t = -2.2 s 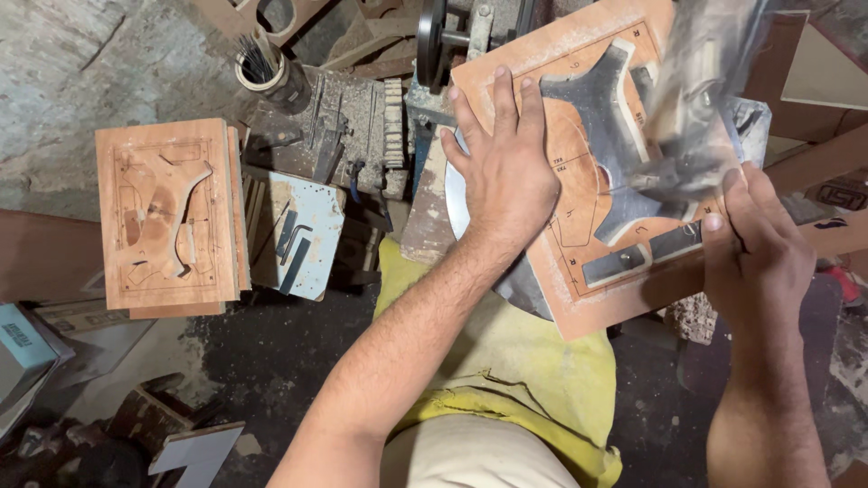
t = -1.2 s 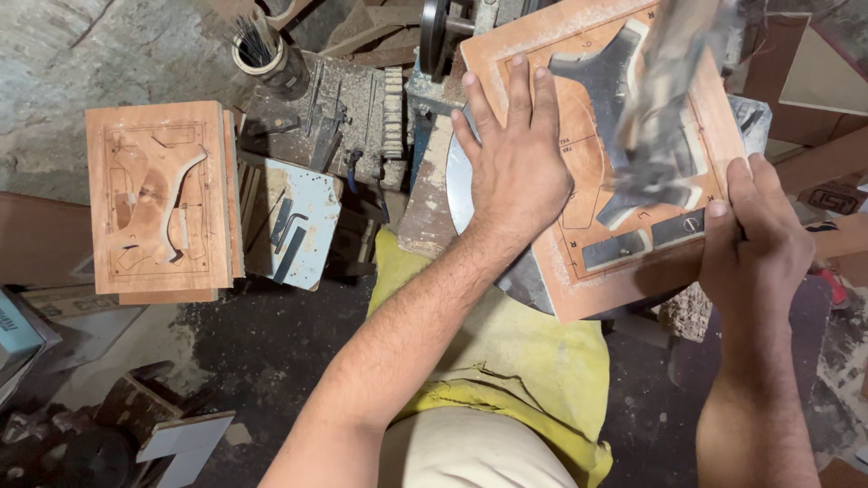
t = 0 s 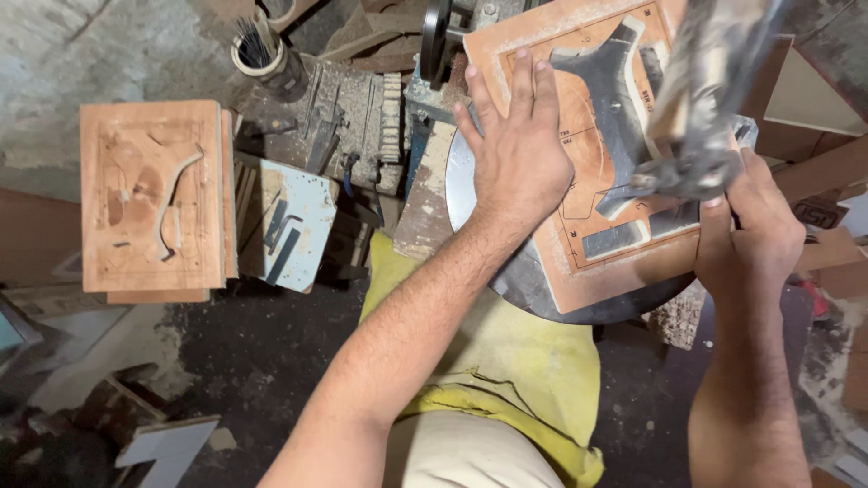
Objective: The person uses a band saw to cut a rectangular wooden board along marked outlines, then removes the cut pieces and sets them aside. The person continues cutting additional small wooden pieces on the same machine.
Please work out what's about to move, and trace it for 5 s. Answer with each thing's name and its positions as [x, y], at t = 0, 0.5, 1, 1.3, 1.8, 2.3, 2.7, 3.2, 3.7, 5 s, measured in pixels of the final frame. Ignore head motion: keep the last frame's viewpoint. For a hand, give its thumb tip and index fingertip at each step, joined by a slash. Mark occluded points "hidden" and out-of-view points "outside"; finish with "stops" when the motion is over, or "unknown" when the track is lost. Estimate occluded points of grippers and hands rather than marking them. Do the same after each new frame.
rectangular wooden board with cut-out openings: [608, 140] [612, 132] [612, 129] [613, 126] [619, 125] [609, 122] [599, 116] [577, 119] [550, 128] [520, 144]
small curved wooden piece: [580, 145] [585, 137] [584, 131] [586, 126] [585, 123] [577, 130] [566, 135] [549, 158] [536, 173] [532, 186]
left hand: [538, 139]/[536, 62] [540, 133]/[537, 55] [542, 122]/[537, 48] [545, 114]/[538, 44] [542, 117]/[538, 46] [531, 121]/[531, 48] [526, 117]/[526, 61] [532, 150]/[555, 104] [530, 197]/[557, 157] [526, 284]/[556, 181]
right hand: [713, 190]/[722, 154] [717, 181]/[731, 144] [720, 174]/[734, 136] [720, 169]/[734, 135] [577, 283]/[635, 244] [557, 283]/[629, 240] [569, 283]/[636, 234] [589, 284]/[645, 218] [614, 273]/[644, 197] [644, 251]/[648, 195]

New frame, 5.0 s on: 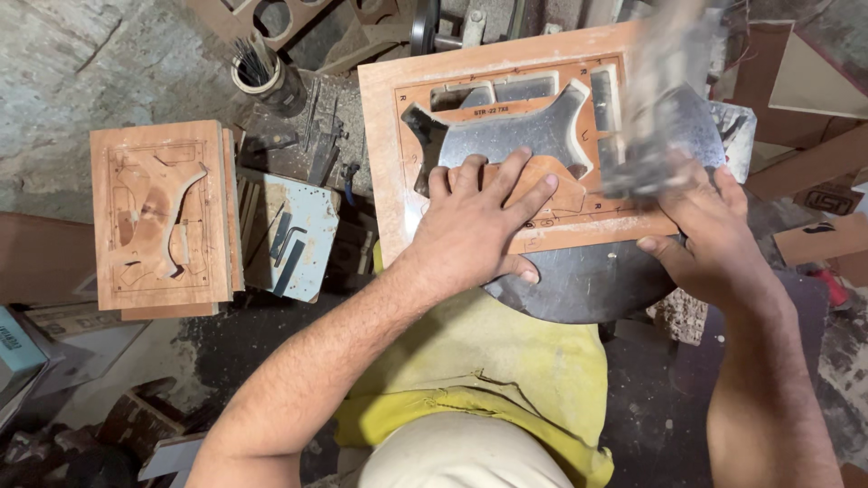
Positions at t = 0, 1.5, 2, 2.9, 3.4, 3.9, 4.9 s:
rectangular wooden board with cut-out openings: [515, 146] [511, 138] [498, 142] [492, 192] [501, 225] [515, 242] [521, 234]
small curved wooden piece: [529, 187] [522, 180] [528, 185] [537, 229] [553, 250] [569, 256] [576, 252]
left hand: [527, 285]/[551, 182] [537, 271]/[551, 165] [543, 243]/[543, 171] [524, 250]/[542, 191] [532, 260]/[543, 199] [558, 277]/[551, 206] [562, 269]/[553, 200]
right hand: [647, 247]/[647, 190] [566, 223]/[663, 167] [571, 226]/[627, 165] [602, 205]/[619, 169] [607, 193]/[608, 159] [610, 192]/[594, 162] [613, 169]/[608, 118]

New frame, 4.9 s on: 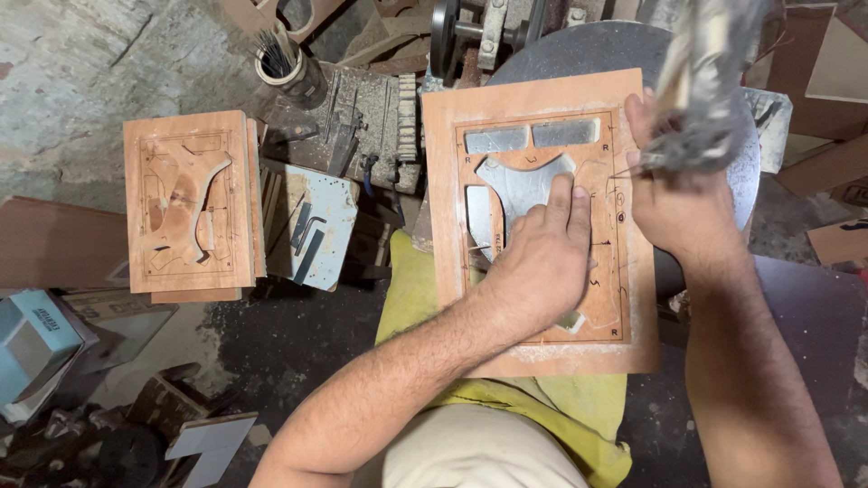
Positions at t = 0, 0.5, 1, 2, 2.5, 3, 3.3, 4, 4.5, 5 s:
rectangular wooden board with cut-out openings: [540, 224] [542, 217] [541, 208] [541, 198] [538, 196] [533, 190] [538, 192] [570, 160] [579, 164] [592, 163]
small curved wooden piece: [597, 241] [595, 239] [596, 231] [594, 224] [591, 223] [587, 218] [582, 217] [582, 217] [564, 164] [191, 222]
left hand: [582, 259]/[574, 188] [568, 238]/[578, 178] [564, 222]/[581, 169] [561, 215]/[577, 164] [563, 216]/[575, 160] [570, 225]/[574, 157] [481, 208]/[444, 148] [493, 241]/[505, 219] [572, 242]/[557, 212] [244, 207]/[214, 212]
right hand: [637, 157]/[632, 104] [642, 176]/[668, 93] [640, 172]/[631, 142] [720, 153]/[735, 102] [670, 165]/[678, 152] [760, 225]/[773, 210] [547, 324]/[594, 260] [609, 320]/[616, 260] [617, 315]/[627, 259] [630, 290]/[655, 252]

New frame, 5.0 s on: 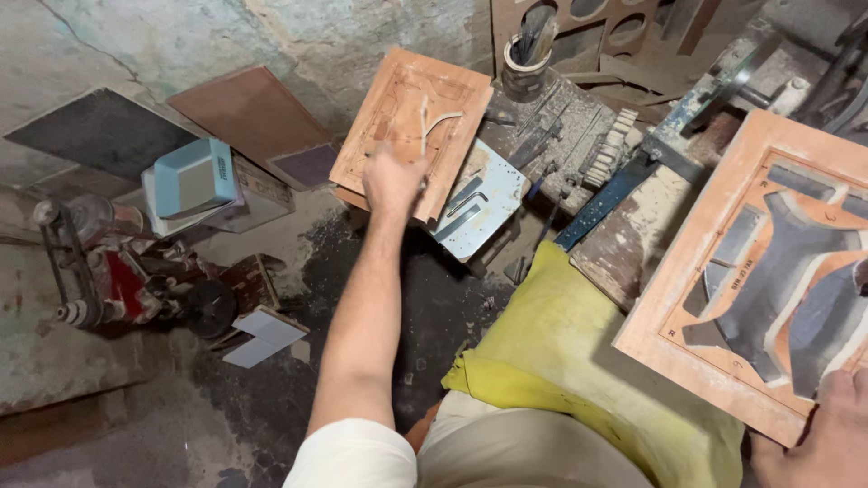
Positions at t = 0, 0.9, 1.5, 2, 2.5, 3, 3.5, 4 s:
rectangular wooden board with cut-out openings: [780, 271] [746, 279] [730, 273] [734, 273] [737, 276] [727, 276] [754, 283] [671, 238]
left hand: [425, 156]/[398, 149] [850, 309]/outside [859, 304]/[840, 284] [865, 305]/[840, 282] [697, 262]/[697, 224] [608, 325]/[617, 315] [597, 342]/[613, 326] [558, 311]/[573, 293]
right hand: [756, 414]/[812, 392] outside outside outside outside outside [821, 461]/[843, 412] [675, 399]/[757, 352]

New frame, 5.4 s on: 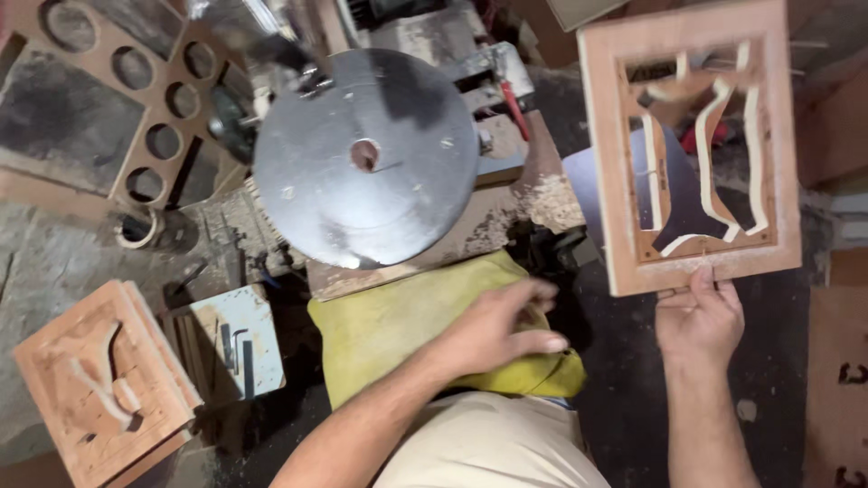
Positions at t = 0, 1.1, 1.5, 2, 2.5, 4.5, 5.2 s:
rectangular wooden board with cut-out openings: [692, 149] [646, 207] [633, 204] stops
small curved wooden piece: [95, 386] [95, 386] [95, 386] [95, 386] [95, 386] [256, 288] [408, 216]
dark metal blade-tension lever: hidden hidden hidden outside [430, 108] hidden [405, 23]
left hand: [559, 344]/[549, 294] [278, 381]/[264, 380] [269, 317]/[256, 315] [440, 129]/[409, 90] [450, 111]/[423, 80] [264, 319]/[221, 298] [412, 253]/[379, 202]
right hand: [703, 264]/[708, 240] [655, 259]/[658, 269] [627, 167]/[629, 172] outside [451, 129]/[445, 113] unknown

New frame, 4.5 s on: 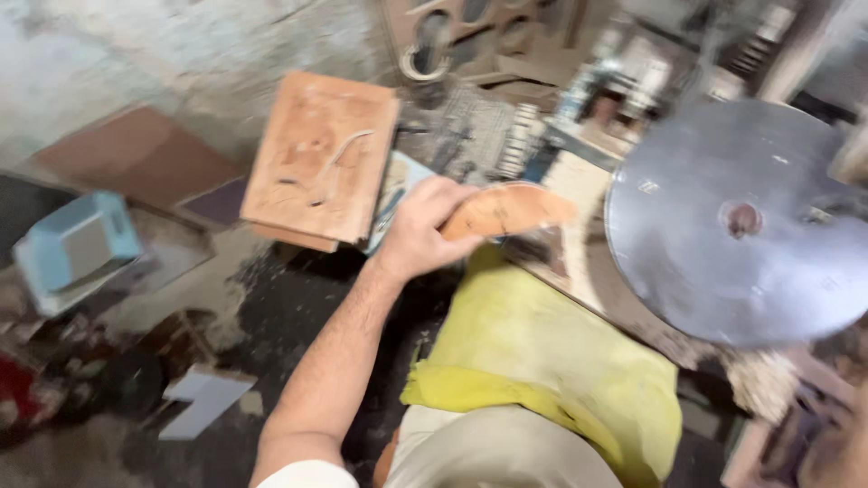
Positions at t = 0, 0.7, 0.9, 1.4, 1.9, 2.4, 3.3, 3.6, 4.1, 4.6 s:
small curved wooden piece: [507, 211] [668, 277] [681, 278] [706, 270] [708, 261] [709, 259] [710, 259] [714, 260] [719, 258] [724, 258]
left hand: [476, 233]/[471, 190] [618, 298]/[642, 237] [630, 300]/[657, 240] [651, 292]/[679, 232] [657, 284]/[687, 223] [662, 284]/[688, 222] [665, 287]/[689, 225] [666, 284]/[694, 224] [674, 282]/[701, 222] [677, 280]/[706, 224]

